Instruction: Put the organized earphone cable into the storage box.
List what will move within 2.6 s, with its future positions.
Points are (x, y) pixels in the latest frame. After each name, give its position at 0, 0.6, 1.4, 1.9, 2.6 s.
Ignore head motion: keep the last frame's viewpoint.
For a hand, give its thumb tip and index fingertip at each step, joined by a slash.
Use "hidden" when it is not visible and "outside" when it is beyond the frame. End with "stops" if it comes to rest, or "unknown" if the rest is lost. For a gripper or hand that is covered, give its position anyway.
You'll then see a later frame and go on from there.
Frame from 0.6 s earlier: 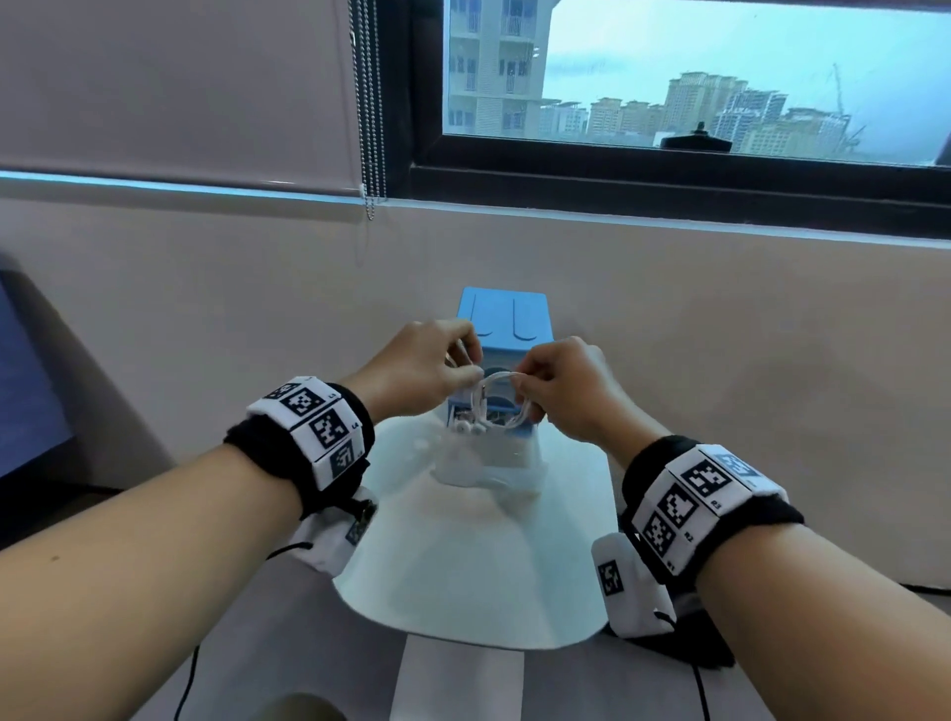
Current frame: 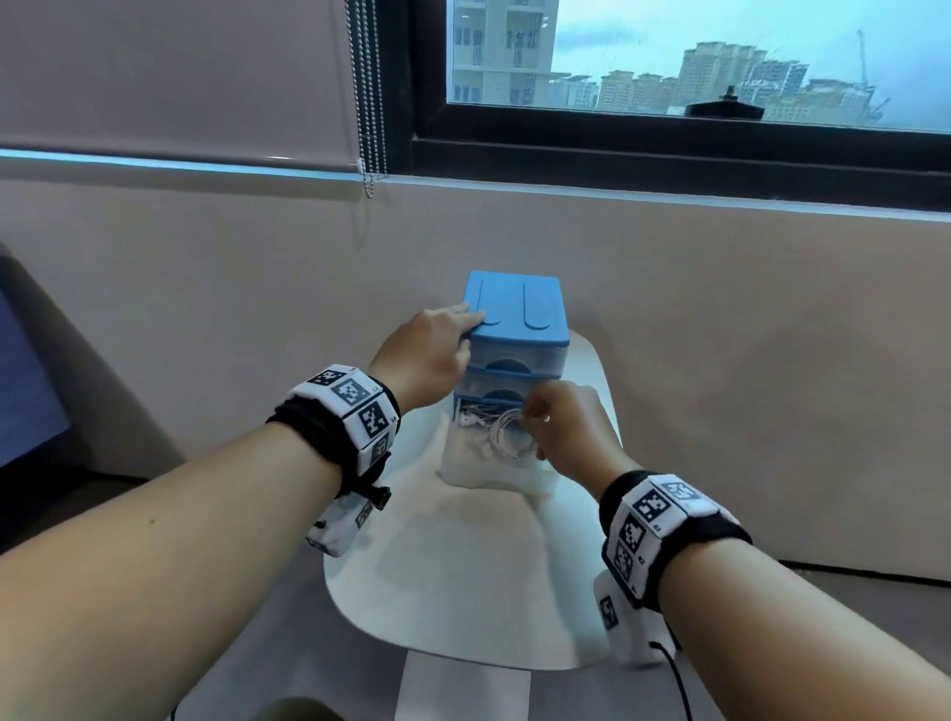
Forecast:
translucent plastic drawer: (495, 450) (497, 455) (502, 415) stops
right hand: (536, 414)/(530, 421) (521, 488)/(561, 377) (543, 366)/(558, 298) (552, 352)/(551, 343) (549, 354)/(553, 318)

